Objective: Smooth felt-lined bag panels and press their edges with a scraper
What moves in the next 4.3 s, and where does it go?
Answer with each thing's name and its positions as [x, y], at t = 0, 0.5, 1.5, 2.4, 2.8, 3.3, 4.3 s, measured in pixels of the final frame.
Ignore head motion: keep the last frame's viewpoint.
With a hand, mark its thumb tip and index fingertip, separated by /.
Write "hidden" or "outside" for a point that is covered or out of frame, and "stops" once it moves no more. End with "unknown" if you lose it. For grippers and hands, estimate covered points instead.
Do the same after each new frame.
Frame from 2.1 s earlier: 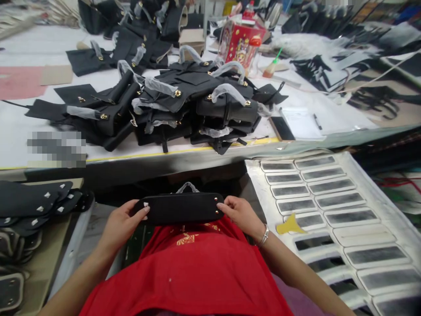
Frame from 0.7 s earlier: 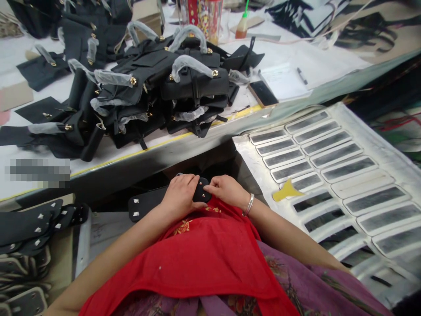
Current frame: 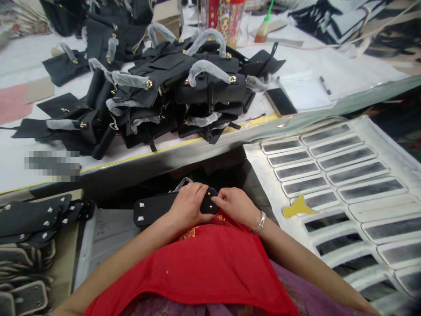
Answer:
black handbag with studded base: [176, 206] [173, 207] [170, 205] [170, 206] [153, 211] [162, 206] [165, 204]
left hand: [211, 213]/[209, 190] [198, 216]/[191, 184] [128, 212]/[129, 219] [130, 211]/[125, 220] [129, 213]/[124, 222] [129, 213]/[124, 219] [156, 224]/[155, 194]
right hand: [213, 197]/[220, 205] [207, 197]/[218, 206] [203, 199]/[216, 207] [202, 199]/[217, 206] [161, 210]/[169, 193] [134, 222]/[132, 202] [176, 219]/[173, 191]

